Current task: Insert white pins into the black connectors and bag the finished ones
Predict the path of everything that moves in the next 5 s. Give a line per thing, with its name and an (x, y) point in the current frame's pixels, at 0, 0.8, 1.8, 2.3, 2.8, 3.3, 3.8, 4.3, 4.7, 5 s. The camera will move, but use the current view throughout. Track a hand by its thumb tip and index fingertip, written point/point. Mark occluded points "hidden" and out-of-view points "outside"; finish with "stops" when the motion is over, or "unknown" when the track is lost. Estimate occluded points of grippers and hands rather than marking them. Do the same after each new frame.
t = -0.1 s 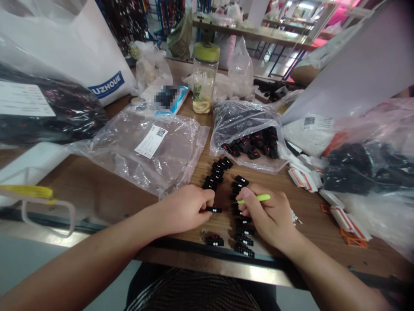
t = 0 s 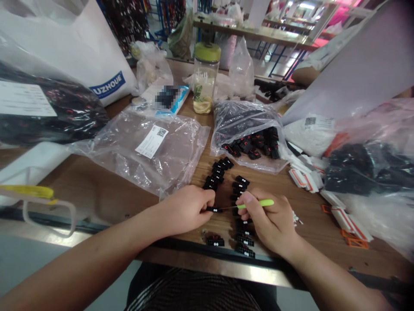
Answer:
green-handled pick tool: (257, 204) (254, 205) (254, 209) (246, 208) (265, 200) (268, 198) (259, 204) (254, 207) (251, 208) (253, 206)
black connector: (213, 209) (213, 210) (211, 209) (214, 209) (205, 193) (205, 189) stops
black connector: (215, 240) (215, 240) (215, 240) (215, 240) (215, 240) (217, 233) (215, 211) (212, 211) stops
left hand: (208, 212)/(208, 212) (209, 212)/(208, 212) (208, 212)/(208, 212) (208, 212)/(207, 213) (202, 199)/(199, 196) (212, 232)/(209, 233) (212, 214)/(210, 214) stops
right hand: (243, 196)/(240, 210) (239, 200)/(242, 217) (238, 201)/(233, 213) (230, 202)/(234, 220) (251, 192)/(245, 204) (254, 189)/(247, 202) (245, 198)/(240, 210) (240, 201)/(236, 213) (236, 202)/(236, 216) (240, 200)/(236, 212)

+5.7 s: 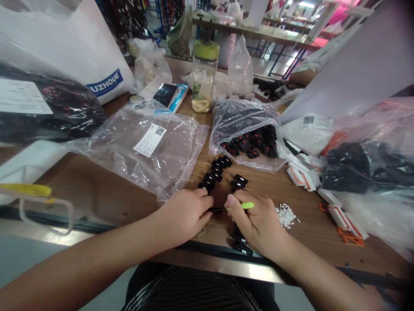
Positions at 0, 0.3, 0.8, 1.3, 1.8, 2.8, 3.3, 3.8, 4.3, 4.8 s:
green-handled pick tool: (245, 206) (282, 180) (302, 168) (280, 171) (284, 175) (279, 176) (278, 176) (275, 175) (276, 176) (271, 174)
black connector: (214, 209) (206, 207) hidden hidden hidden hidden hidden hidden hidden hidden
left hand: (211, 211)/(209, 212) (200, 205)/(198, 209) (231, 177)/(235, 181) (239, 180)/(242, 180) (238, 179)/(239, 181) unknown
right hand: (228, 200)/(232, 219) (280, 167)/(267, 185) (295, 155)/(282, 171) (270, 161)/(265, 175) (277, 164)/(265, 175) (271, 166)/(261, 176) (270, 165)/(260, 176) (267, 165)/(258, 177) (269, 165)/(259, 177) (260, 168)/(254, 179)

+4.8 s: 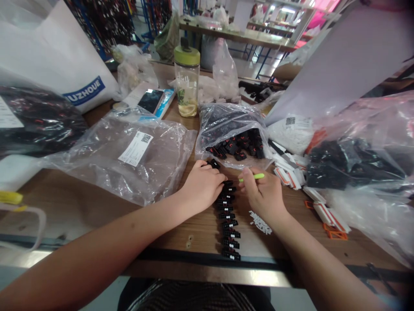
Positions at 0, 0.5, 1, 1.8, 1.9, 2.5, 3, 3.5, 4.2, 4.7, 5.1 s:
green-handled pick tool: (254, 177) (266, 182) (264, 181) (257, 185) (257, 184) (259, 184) (266, 179) (264, 179) (265, 178) (260, 179) (265, 180)
black connector: (228, 189) (231, 189) (231, 189) (228, 187) (228, 187) (229, 188) (229, 188) (228, 187) (228, 187) (227, 184) (224, 177)
left hand: (224, 184)/(226, 183) (231, 189)/(229, 189) (231, 190)/(230, 190) (228, 188)/(228, 185) (227, 188)/(228, 186) (227, 188)/(228, 188) (228, 187)/(227, 189) (226, 187)/(226, 188) (226, 187)/(225, 188) (224, 186)/(223, 183) (221, 179)/(222, 181)
right hand: (243, 171)/(239, 182) (258, 172)/(250, 185) (256, 172)/(249, 185) (248, 178)/(243, 187) (246, 178)/(242, 186) (247, 178)/(243, 186) (260, 169)/(250, 181) (256, 168)/(247, 180) (257, 167)/(248, 179) (253, 168)/(244, 181) (257, 171)/(247, 180)

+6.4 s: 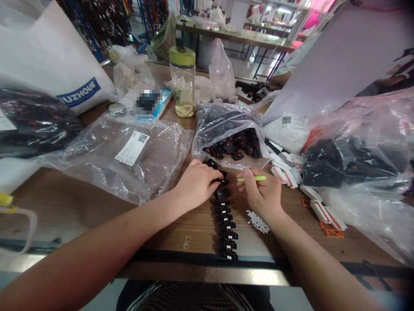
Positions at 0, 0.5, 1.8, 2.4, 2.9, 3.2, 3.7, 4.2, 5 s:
green-handled pick tool: (254, 179) (255, 178) (254, 179) (253, 180) (262, 176) (258, 179) (256, 179) (252, 182) (249, 187)
smartphone: (148, 100) (148, 100) (148, 100) (148, 100) (148, 100) (148, 100) (148, 100) (148, 100) (141, 92)
left hand: (220, 182)/(223, 180) (219, 182)/(222, 181) (221, 193)/(218, 189) (222, 195)/(227, 191) (221, 193)/(220, 191) (221, 193)/(219, 192) (221, 192)/(218, 192) (221, 192)/(219, 192) (138, 86)/(142, 89)
right hand: (245, 170)/(237, 179) (247, 169)/(239, 180) (243, 171)/(239, 184) (242, 172)/(237, 184) (255, 165)/(247, 178) (249, 169)/(242, 182) (248, 169)/(242, 182) (242, 174)/(237, 186) (238, 188)/(243, 179)

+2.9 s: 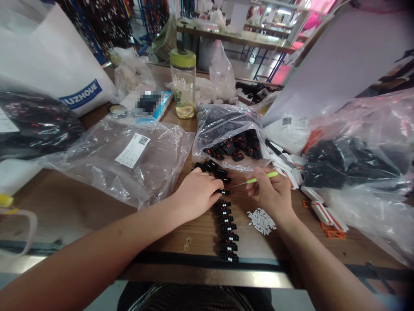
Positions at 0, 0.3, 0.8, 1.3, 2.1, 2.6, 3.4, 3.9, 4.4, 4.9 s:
green-handled pick tool: (262, 177) (258, 180) (256, 180) (252, 183) (250, 189) (232, 192) stops
smartphone: (149, 102) (149, 102) (149, 102) (149, 102) (142, 94) (147, 93) (135, 67) (152, 100) (135, 128) (133, 137)
left hand: (221, 194)/(220, 192) (221, 195)/(219, 193) (221, 194)/(219, 193) (221, 193)/(219, 193) (138, 88)/(143, 90) (158, 109)/(147, 101) (150, 100)/(121, 64) (139, 103)/(135, 89) (128, 109)/(168, 129) (120, 115)/(165, 134)
right hand: (255, 166)/(247, 180) (249, 170)/(243, 183) (248, 170)/(242, 183) (242, 175)/(238, 187) (238, 189)/(244, 180) (250, 186)/(244, 173) (195, 123)/(193, 113) (160, 79)/(177, 99) (142, 100)/(158, 122) (143, 113)/(155, 129)

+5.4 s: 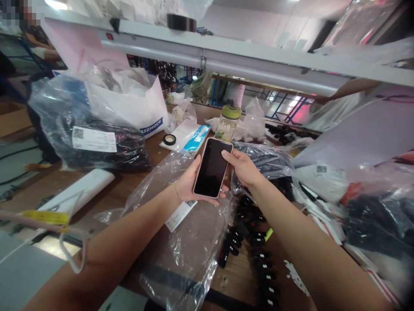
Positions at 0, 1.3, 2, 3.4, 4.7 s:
left hand: (200, 154)/(227, 176) (197, 156)/(222, 169) (200, 158)/(222, 165) (200, 158)/(227, 172) (198, 157)/(225, 173)
right hand: (222, 152)/(222, 160) (220, 195)/(214, 188) (215, 196)/(209, 184) (227, 186)/(225, 169) (238, 179)/(234, 169)

